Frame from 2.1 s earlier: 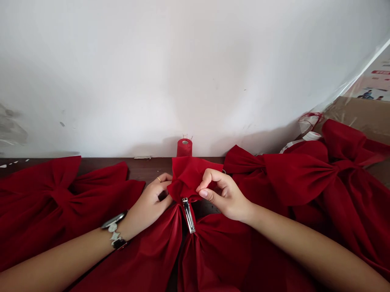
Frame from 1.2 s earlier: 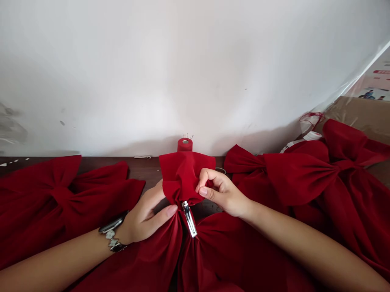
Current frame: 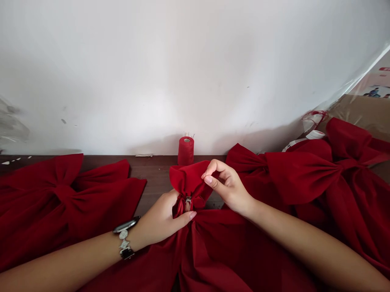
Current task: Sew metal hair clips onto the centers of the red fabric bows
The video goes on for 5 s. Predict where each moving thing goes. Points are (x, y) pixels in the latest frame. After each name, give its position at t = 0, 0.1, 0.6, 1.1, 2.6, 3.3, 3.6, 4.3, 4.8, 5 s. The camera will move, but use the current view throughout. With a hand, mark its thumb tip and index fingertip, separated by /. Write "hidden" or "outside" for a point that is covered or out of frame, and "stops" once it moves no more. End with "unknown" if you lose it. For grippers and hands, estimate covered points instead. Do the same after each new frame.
red fabric bow with metal hair clip: (188, 204) (186, 201) (185, 197) (184, 196) (182, 199) (180, 204) (183, 210) (185, 206) (183, 203) (183, 203)
threaded sewing needle: hidden hidden (208, 176) (199, 192) (188, 195) (201, 187) (202, 190) (205, 200) (207, 208) (200, 211)
left hand: (195, 208)/(192, 204) (196, 204)/(195, 199) (194, 200)/(193, 175) (189, 199)/(192, 176) (189, 199)/(188, 197) (186, 205)/(188, 202) (192, 214)/(202, 201) (189, 210)/(195, 195) (189, 206)/(186, 175) (189, 207)/(185, 173)
right hand: (203, 176)/(208, 180) (207, 172)/(210, 177) (210, 169)/(213, 174) (199, 188)/(204, 191) (192, 201)/(196, 207) (203, 190)/(204, 191) (200, 197)/(203, 201) (200, 186)/(202, 192) (207, 194)/(209, 200) (200, 201)/(202, 205)

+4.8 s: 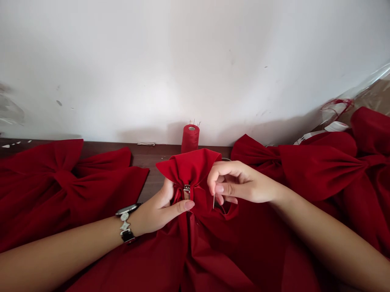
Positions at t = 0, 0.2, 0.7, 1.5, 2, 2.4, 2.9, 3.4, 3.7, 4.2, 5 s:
red fabric bow with metal hair clip: (186, 194) (187, 194) (192, 202) (189, 197) (195, 197) (194, 195) (195, 190) (187, 185) (187, 189) (194, 202) (194, 202)
threaded sewing needle: (214, 201) (206, 205) (207, 203) (203, 204) (204, 187) (204, 187) (207, 179) (207, 169) (211, 165) (211, 187) (210, 190)
left hand: (193, 198)/(189, 165) (193, 199)/(189, 163) (196, 210)/(201, 184) (195, 204)/(194, 196) (198, 211)/(203, 173) (198, 202)/(201, 172) (199, 201)/(195, 181) (193, 190)/(188, 167) (193, 195)/(187, 169) (197, 208)/(197, 177) (198, 211)/(200, 179)
right hand: (214, 187)/(216, 193) (207, 193)/(208, 198) (206, 194)/(206, 199) (203, 194)/(203, 199) (207, 179)/(206, 185) (207, 179)/(207, 185) (210, 172)/(210, 177) (213, 166)/(213, 171) (212, 164)/(212, 169) (205, 183)/(216, 191) (205, 191)/(210, 193)

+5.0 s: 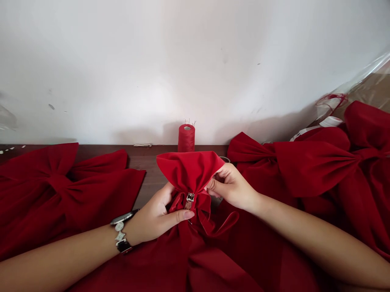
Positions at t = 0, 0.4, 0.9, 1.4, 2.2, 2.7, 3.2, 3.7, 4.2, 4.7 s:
red fabric bow with metal hair clip: (190, 202) (188, 200) (189, 202) (189, 203) (188, 197) (184, 182) (183, 179) (190, 193) (191, 191) (183, 191)
threaded sewing needle: (204, 190) (204, 188) (205, 188) (206, 192) hidden hidden hidden (195, 186) (207, 195) (236, 217)
left hand: (194, 211)/(196, 179) (192, 208)/(192, 178) (193, 209)/(195, 179) (194, 213)/(197, 180) (194, 205)/(195, 175) (190, 188)/(188, 170) (189, 186)/(186, 170) (197, 200)/(193, 184) (197, 199)/(196, 177) (188, 200)/(189, 165)
right hand: (198, 191)/(205, 192) (196, 190)/(206, 195) (199, 186)/(207, 190) (200, 191)/(207, 198) (197, 190)/(197, 192) (198, 174)/(195, 184) (205, 180)/(197, 182) (198, 183)/(195, 187) (215, 158)/(216, 163) (236, 221)/(246, 229)

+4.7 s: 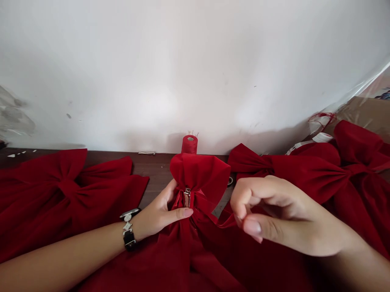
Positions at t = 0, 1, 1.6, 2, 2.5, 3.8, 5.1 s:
red fabric bow with metal hair clip: (187, 199) (186, 205) (187, 208) (188, 209) (189, 210) (191, 218) (193, 219)
threaded sewing needle: (238, 221) (191, 206) (192, 206) (192, 208) hidden hidden hidden
left hand: (192, 208)/(192, 174) (193, 214)/(199, 182) (194, 215)/(199, 183) (195, 216)/(201, 185) (194, 218)/(200, 185) (196, 221)/(198, 199) (199, 235)/(199, 221)
right hand: (238, 224)/(246, 232) (198, 237)/(189, 223) (193, 234)/(191, 224) (191, 234)/(195, 227) (190, 245)/(194, 226) (195, 222)/(202, 232) (205, 196)/(207, 200)

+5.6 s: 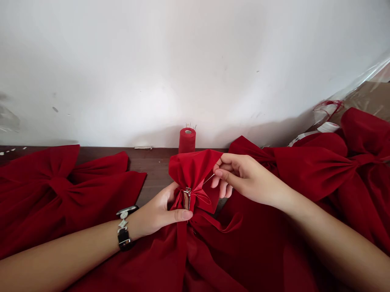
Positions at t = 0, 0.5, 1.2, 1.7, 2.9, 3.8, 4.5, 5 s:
red fabric bow with metal hair clip: (187, 200) (188, 201) (189, 202) (185, 201) (186, 211) stops
threaded sewing needle: (208, 179) (243, 150) (229, 161) hidden hidden hidden hidden hidden
left hand: (194, 211)/(195, 189) (195, 214)/(194, 196) (196, 215)/(198, 190) (193, 213)/(192, 194) (194, 224)/(195, 211) (194, 221)/(199, 196) (196, 222)/(202, 195) (195, 223)/(201, 191)
right hand: (212, 170)/(216, 177) (251, 135)/(249, 144) (230, 153)/(222, 164) (229, 164)/(216, 163) (195, 198)/(206, 202) (201, 200)/(204, 197) (200, 195)/(203, 198) (201, 196)/(206, 203)

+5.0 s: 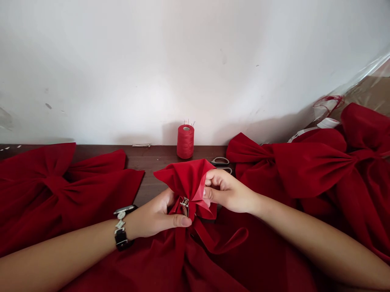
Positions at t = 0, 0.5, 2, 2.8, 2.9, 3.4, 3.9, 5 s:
red fabric bow with metal hair clip: (185, 207) (186, 202) (189, 199) (183, 197) (184, 197) (179, 192) (180, 200) (186, 210)
threaded sewing needle: hidden hidden hidden (239, 274) (239, 283) (204, 207) (187, 201) hidden
left hand: (192, 220)/(200, 188) (193, 213)/(197, 185) (197, 203)/(193, 177) (192, 206)/(191, 198) (193, 207)/(190, 202) (190, 204)/(191, 195) (193, 214)/(195, 203) (196, 222)/(198, 203)
right hand: (198, 193)/(204, 200) (193, 193)/(200, 201) (196, 189)/(194, 194) (239, 266)/(235, 274) (239, 270)/(244, 279) (207, 237)/(187, 199) (193, 239)/(183, 227) (188, 224)/(192, 223)

